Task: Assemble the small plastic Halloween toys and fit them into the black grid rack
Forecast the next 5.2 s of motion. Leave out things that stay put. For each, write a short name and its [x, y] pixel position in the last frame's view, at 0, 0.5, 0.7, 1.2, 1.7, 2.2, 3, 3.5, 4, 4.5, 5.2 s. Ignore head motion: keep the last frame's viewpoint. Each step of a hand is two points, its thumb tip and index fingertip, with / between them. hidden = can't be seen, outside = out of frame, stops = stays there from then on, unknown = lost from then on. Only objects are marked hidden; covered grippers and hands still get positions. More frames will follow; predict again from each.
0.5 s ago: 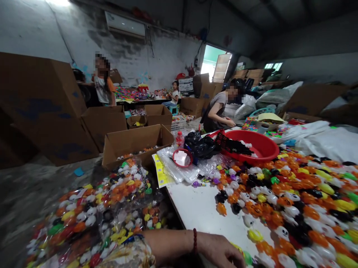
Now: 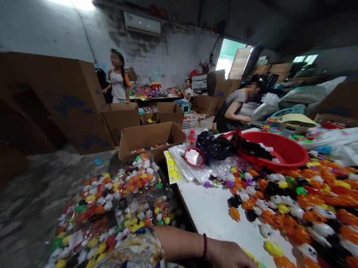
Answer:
orange pumpkin toy: hidden outside [249, 259] outside outside outside outside outside hidden hidden hidden
orange pumpkin toy: [234, 214] [234, 214] [234, 214] [234, 214] [234, 214] [234, 214] [234, 214] [234, 214] [234, 214] [239, 234] hidden

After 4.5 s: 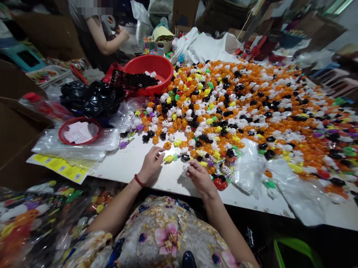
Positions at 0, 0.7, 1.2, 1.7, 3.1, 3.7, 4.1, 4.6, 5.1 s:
orange pumpkin toy: [157, 156] hidden hidden hidden [181, 176] hidden hidden hidden hidden
small white ghost toy: [186, 167] [180, 173] [185, 175] [190, 177] [187, 178] hidden hidden hidden hidden
left hand: [164, 154]/[167, 152] [181, 172]/[178, 174] unknown
right hand: [188, 165]/[186, 164] [180, 178]/[178, 172] [184, 177]/[184, 175] [190, 178]/[187, 173] [186, 178]/[186, 181] [202, 164]/[201, 154] [199, 164]/[196, 157] [203, 144]/[201, 138] [188, 131]/[184, 129]

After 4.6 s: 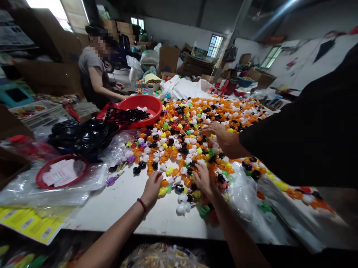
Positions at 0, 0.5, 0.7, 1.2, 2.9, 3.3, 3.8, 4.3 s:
left hand: [162, 175]/[164, 174] [156, 166]/[158, 160] [156, 164]/[156, 159] [155, 165]/[159, 161] [156, 162]/[156, 158] [155, 161]/[151, 160] [156, 160]/[151, 158] [151, 158]/[152, 159]
right hand: [193, 171]/[191, 165] [178, 158]/[174, 156] [177, 154]/[175, 153] [178, 137]/[180, 136] [201, 138]/[203, 136] unknown

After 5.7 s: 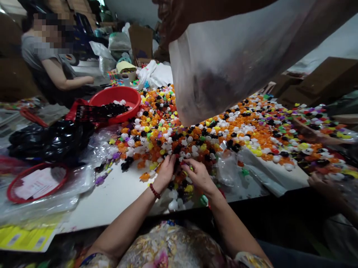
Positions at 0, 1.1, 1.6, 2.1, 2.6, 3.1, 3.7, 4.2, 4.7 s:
glossy black toy shell: [176, 162] [148, 172] [150, 176] [139, 174] hidden hidden hidden hidden hidden
white skull toy: hidden hidden hidden hidden hidden hidden hidden [188, 218] [177, 220]
round black toy: hidden hidden hidden hidden hidden hidden [190, 197] [196, 222] [184, 223]
left hand: [177, 155]/[176, 163] [153, 175]/[151, 169] [154, 178]/[150, 172] [143, 173]/[139, 169] [138, 207]/[143, 198] [137, 187]/[139, 180] [136, 189]/[137, 178] [150, 208]/[155, 200] [170, 196]/[172, 190]
right hand: [182, 166]/[179, 164] [169, 140]/[168, 133] unknown

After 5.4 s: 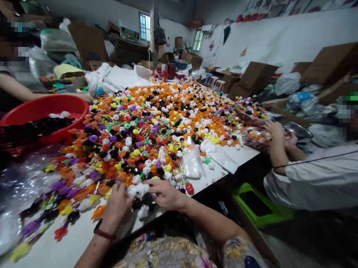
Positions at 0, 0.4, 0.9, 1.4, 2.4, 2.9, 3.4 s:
white skull toy: [133, 191] [123, 186] [147, 180] [145, 187] hidden hidden hidden
round black toy: [147, 199] [195, 137] hidden hidden hidden hidden hidden
left hand: [133, 190]/[127, 193] [121, 183]/[122, 178] [146, 179]/[143, 178] [152, 184]/[150, 183] [133, 188]/[133, 184] [130, 192]/[132, 191] [121, 198]/[123, 198]
right hand: [151, 200]/[140, 202] [189, 136]/[189, 138] [160, 186]/[153, 178] [160, 189]/[154, 184] [190, 139]/[194, 137] unknown

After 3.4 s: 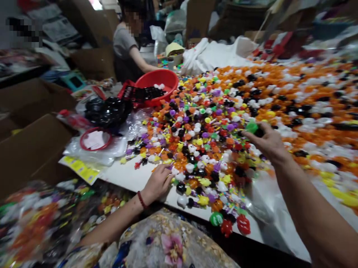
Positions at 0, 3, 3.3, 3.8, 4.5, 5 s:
left hand: [172, 174]/[173, 175] [184, 189]/[184, 184] [183, 175]/[181, 184] unknown
right hand: [241, 130]/[244, 128] [191, 201]/[188, 192] [190, 198]/[185, 192] [183, 197]/[184, 197] [189, 194]/[186, 187] [186, 193]/[184, 194]

